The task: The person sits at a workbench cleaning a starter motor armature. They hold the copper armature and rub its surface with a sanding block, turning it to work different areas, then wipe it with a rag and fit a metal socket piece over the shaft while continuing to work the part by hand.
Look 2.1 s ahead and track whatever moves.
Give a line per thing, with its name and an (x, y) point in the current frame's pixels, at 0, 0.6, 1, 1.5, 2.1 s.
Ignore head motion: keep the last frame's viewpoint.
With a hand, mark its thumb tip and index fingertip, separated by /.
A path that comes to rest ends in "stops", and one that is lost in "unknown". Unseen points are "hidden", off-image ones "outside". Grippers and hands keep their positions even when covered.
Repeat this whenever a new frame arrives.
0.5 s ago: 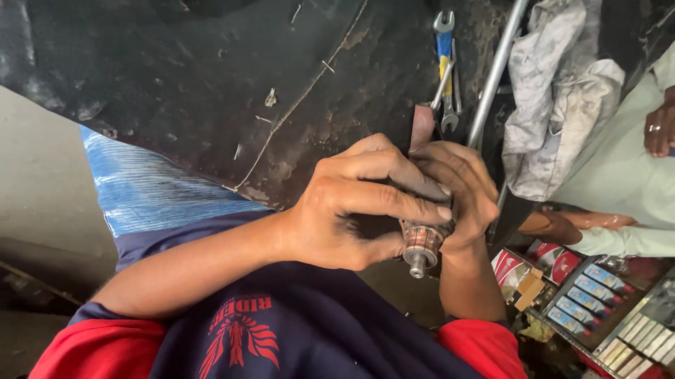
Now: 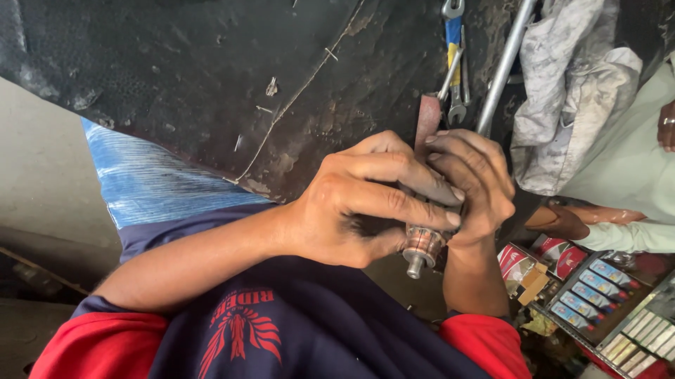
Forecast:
starter motor armature with steel shaft: (429, 218) (474, 189) (436, 196) (412, 187) (420, 184)
left hand: (421, 241)/(447, 223) (427, 225)/(437, 171) (379, 209)/(391, 174) (396, 217)/(413, 156) (400, 209)/(438, 157)
right hand: (420, 168)/(440, 154) (515, 198)/(523, 169) (469, 196)/(482, 173) (436, 189)/(445, 158) (435, 187)/(455, 169)

